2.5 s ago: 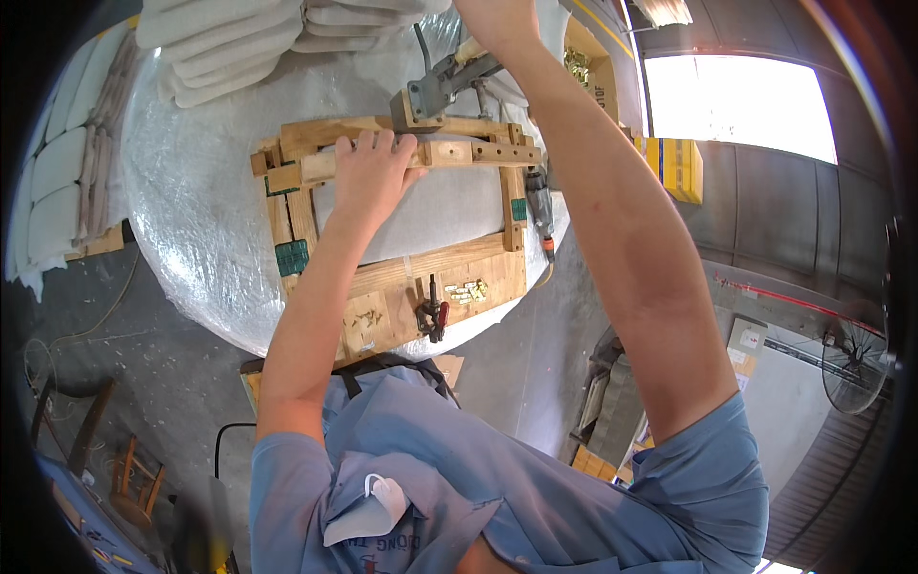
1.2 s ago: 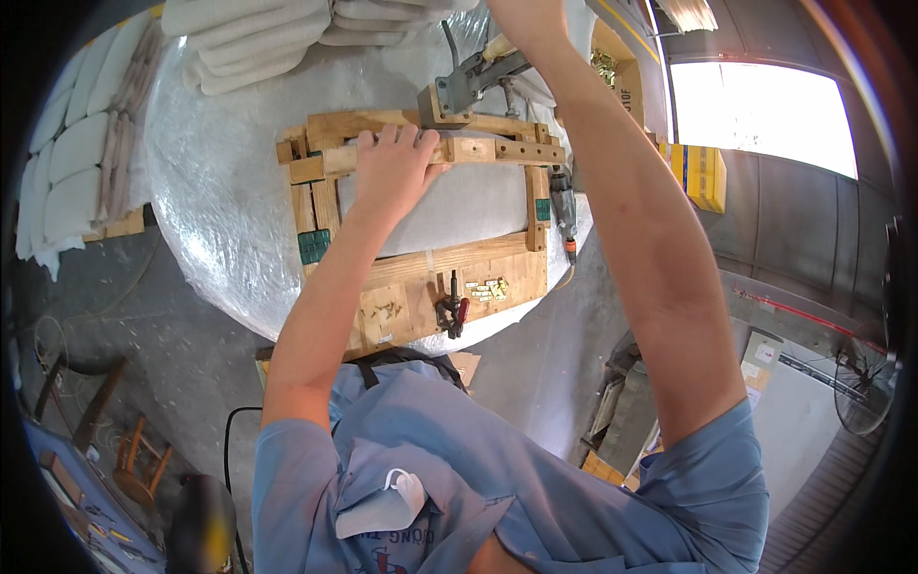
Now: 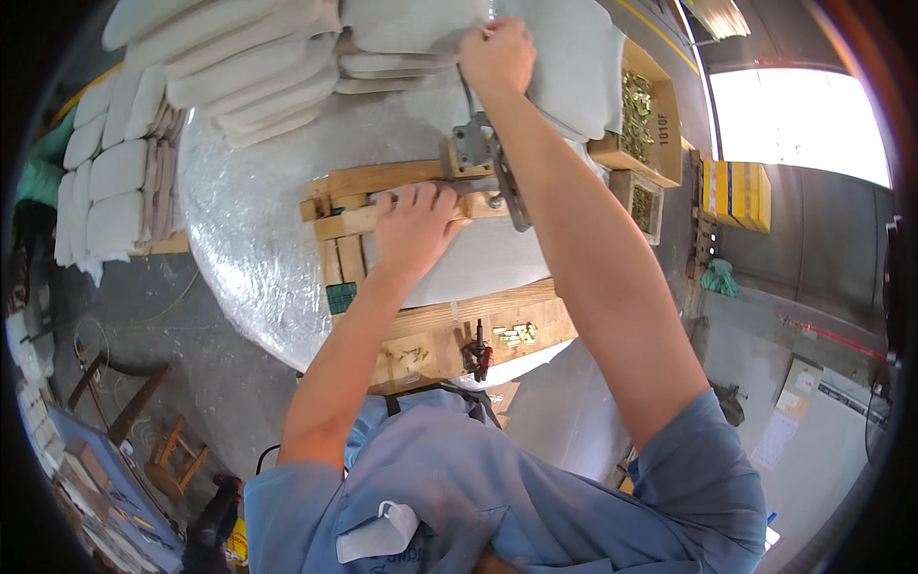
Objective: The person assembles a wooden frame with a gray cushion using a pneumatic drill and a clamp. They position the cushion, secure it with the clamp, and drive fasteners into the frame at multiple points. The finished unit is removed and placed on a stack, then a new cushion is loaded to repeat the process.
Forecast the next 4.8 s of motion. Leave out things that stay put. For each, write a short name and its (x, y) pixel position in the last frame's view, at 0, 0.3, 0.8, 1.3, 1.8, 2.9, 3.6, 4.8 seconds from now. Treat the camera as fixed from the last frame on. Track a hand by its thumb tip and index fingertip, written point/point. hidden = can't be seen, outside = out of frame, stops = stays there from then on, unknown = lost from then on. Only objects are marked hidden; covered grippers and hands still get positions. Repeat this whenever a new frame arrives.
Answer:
left hand: (464, 222)/(443, 197) (468, 223)/(447, 200) (467, 222)/(448, 198) (463, 225)/(445, 199) (459, 226)/(439, 201) (430, 193)/(404, 163) (444, 209)/(434, 163) (449, 407)/(432, 396)
right hand: (476, 30)/(496, 31) (460, 63)/(480, 65) (460, 64)/(462, 82) (457, 77)/(460, 86) (443, 77)/(448, 94) (471, 415)/(465, 414) (506, 319)/(520, 310) (518, 320)/(519, 300)

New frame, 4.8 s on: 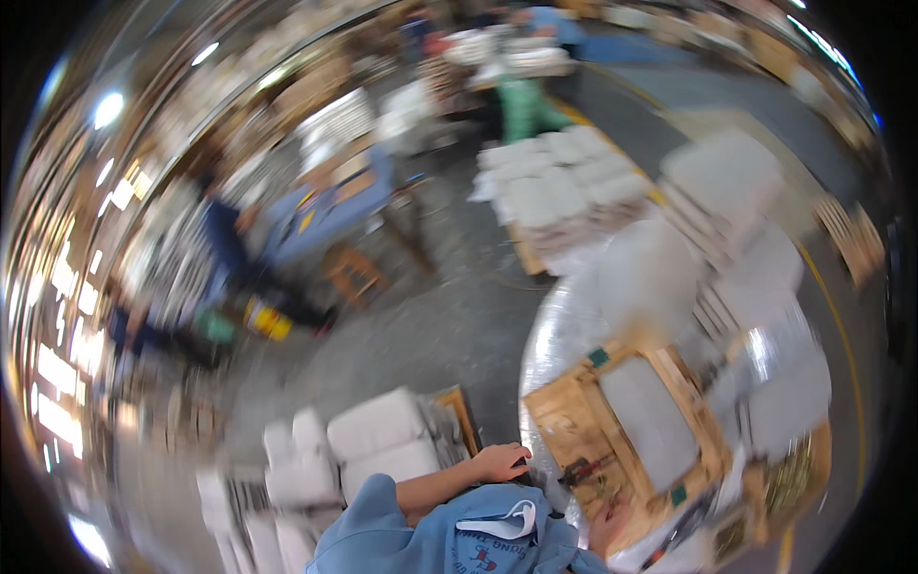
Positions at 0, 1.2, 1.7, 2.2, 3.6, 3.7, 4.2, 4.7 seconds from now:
small brass bracket: hidden hidden hidden (614, 426) (609, 337) (615, 340) stops
small brass bracket: hidden hidden hidden hidden (622, 505) (633, 498) (676, 465) (686, 463)
left hand: (525, 471)/(527, 459) (586, 477)/(582, 475) (609, 479)/(605, 486) (604, 425)/(606, 433) (617, 343)/(607, 344) (621, 347)/(610, 346) stops
right hand: (608, 502)/(622, 495) (633, 496)/(629, 498) (606, 490)/(607, 493) (616, 495)/(614, 496) (620, 510)/(614, 509) (634, 503)/(628, 498) (679, 470)/(677, 470) (679, 469)/(689, 464)

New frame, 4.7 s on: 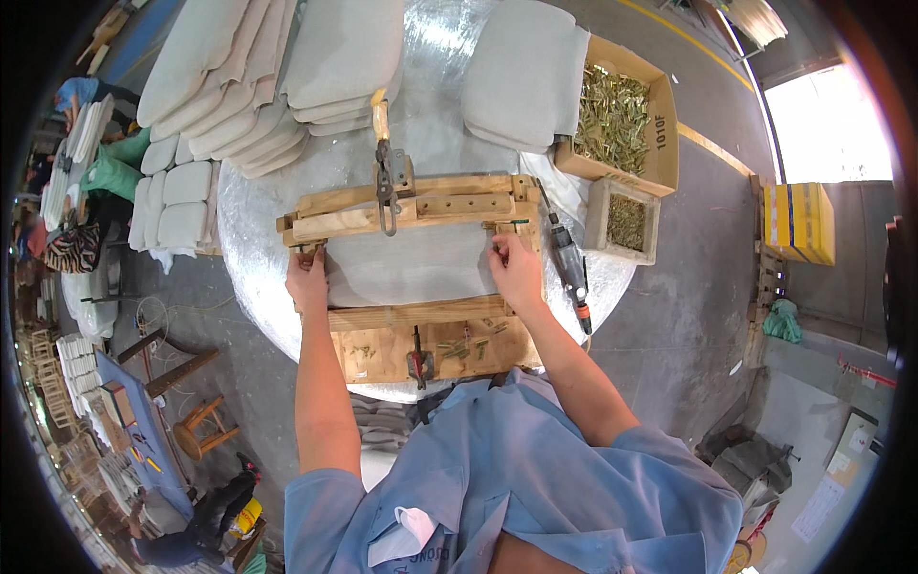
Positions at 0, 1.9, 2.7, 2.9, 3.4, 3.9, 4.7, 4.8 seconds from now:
gray pneumatic drill with orange collar: (569, 264) (579, 229) (479, 349) (429, 411) (448, 373) (550, 354) (675, 298) (674, 281)
left hand: (319, 249)/(313, 261) (361, 389)/(370, 390) (440, 396)/(444, 370) (416, 414)/(424, 390) (406, 405)/(427, 372) (504, 376)/(513, 361) (445, 342)/(447, 345) (453, 335)/(455, 338)
right hand: (493, 252)/(496, 236) (565, 250)/(589, 229) (488, 381)/(480, 340) (455, 425)/(428, 396) (462, 388)/(448, 358) (549, 377)/(549, 309) (663, 272)/(674, 267) (661, 259)/(676, 254)

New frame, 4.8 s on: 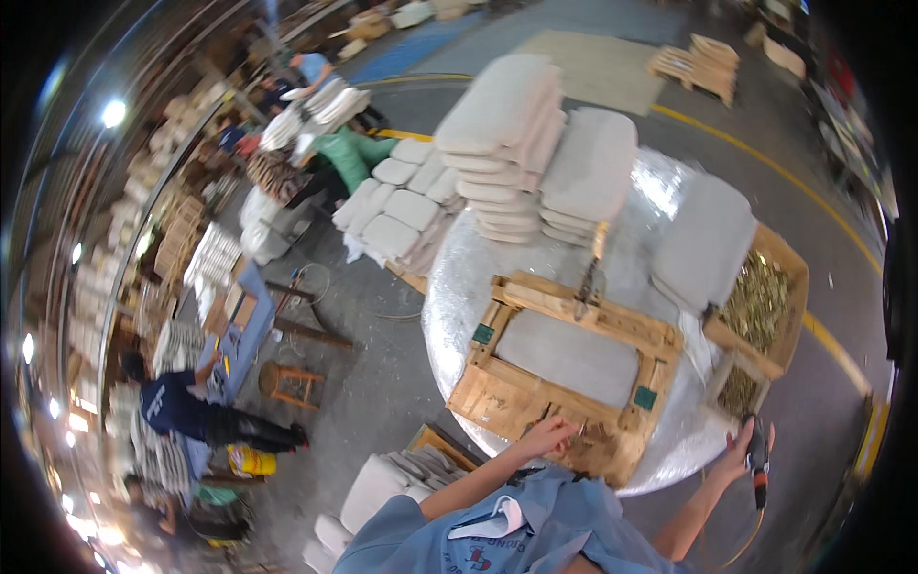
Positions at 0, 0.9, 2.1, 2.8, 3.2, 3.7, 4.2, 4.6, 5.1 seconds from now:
gray pneumatic drill with orange collar: (756, 449) (720, 469) (669, 496) (606, 456) (560, 429) (583, 447) (620, 482) (621, 486) (626, 489)
left hand: (573, 426)/(571, 432) (577, 394)/(589, 406) (501, 393)/(525, 372) (506, 481)/(531, 463) (482, 494)/(502, 482) (482, 461)/(501, 460) (520, 425)/(532, 430) (519, 425)/(528, 430) (518, 433)/(528, 431)
right hand: (751, 423)/(765, 424) (704, 450)/(732, 434) (651, 485)/(680, 462) (574, 457)/(593, 426) (528, 432)/(546, 404) (549, 445)/(569, 417) (587, 479)/(612, 446) (587, 485)/(612, 449) (594, 488)/(618, 451)

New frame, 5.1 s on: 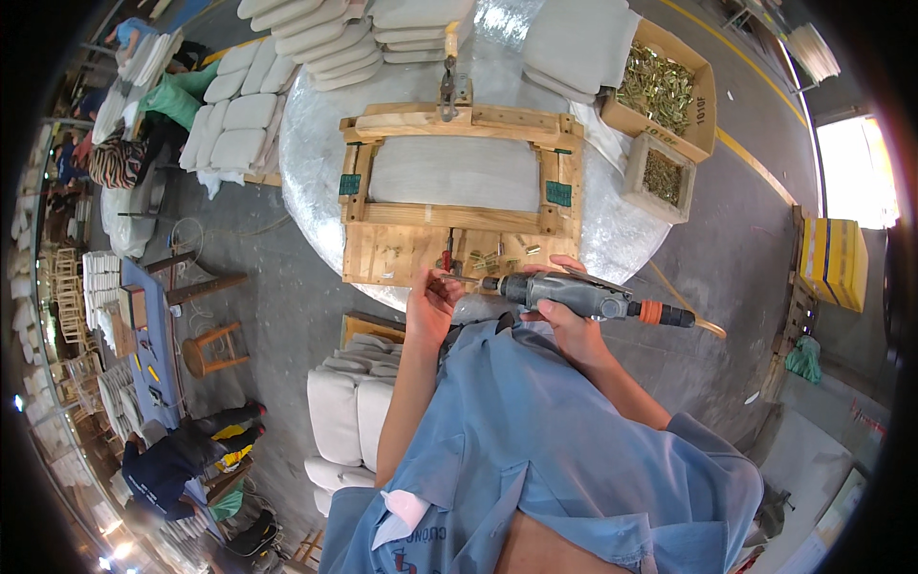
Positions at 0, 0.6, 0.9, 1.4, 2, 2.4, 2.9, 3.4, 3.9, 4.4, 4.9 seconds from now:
gray pneumatic drill with orange collar: (581, 297) (586, 302) (582, 306) (582, 309) (584, 305) (586, 292) (594, 275) (605, 262) (639, 213) (629, 170) (620, 164)
small brass screw: hidden hidden hidden hidden (450, 273) (453, 271) (459, 263) (474, 261) (533, 181) (536, 144) hidden
left hand: (428, 274)/(439, 267) (428, 269)/(448, 255) (430, 271)/(450, 272) (425, 272)/(430, 266) (437, 275)/(443, 269) (438, 269)/(443, 266) (444, 260)/(448, 257) (460, 256)/(464, 257) (482, 201)/(490, 211) (531, 182)/(538, 167) (535, 186)/(539, 171)
right hand: (542, 305)/(553, 254) (549, 309)/(561, 258) (547, 313)/(559, 263) (546, 316)/(561, 266) (548, 309)/(564, 260) (547, 296)/(561, 250) (556, 277)/(565, 239) (568, 271)/(574, 224) (602, 208)/(626, 179) (587, 163)/(613, 139) (574, 158)/(599, 134)

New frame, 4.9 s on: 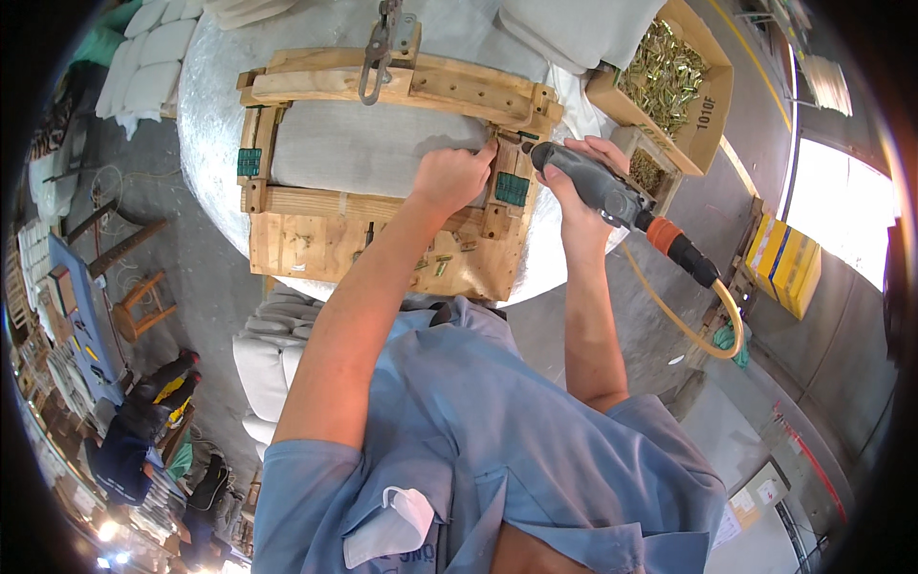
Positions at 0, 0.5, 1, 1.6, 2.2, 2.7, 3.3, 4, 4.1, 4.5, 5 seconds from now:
gray pneumatic drill with orange collar: (605, 192) (586, 148) (586, 193) (552, 351) (545, 369) (555, 360) (566, 342) (560, 312) (570, 300) (593, 224) (585, 199)
left hand: (483, 166)/(491, 147) (484, 166)/(492, 146) (450, 169)/(461, 155) (332, 238)/(386, 213) (351, 236)/(401, 220) (394, 251)/(406, 258) (397, 256)/(405, 259) (392, 254)/(396, 263) (388, 254)/(393, 264) (374, 245)/(375, 254) (375, 244)/(374, 256)
right hand: (546, 168)/(589, 141) (523, 135)/(555, 106) (527, 178)/(568, 146) (496, 343)/(542, 298) (493, 360)/(541, 318) (508, 352)/(556, 307) (524, 336)/(563, 286) (511, 304)/(545, 261) (512, 280)/(558, 247) (542, 196)/(588, 176) (537, 172)/(583, 153)

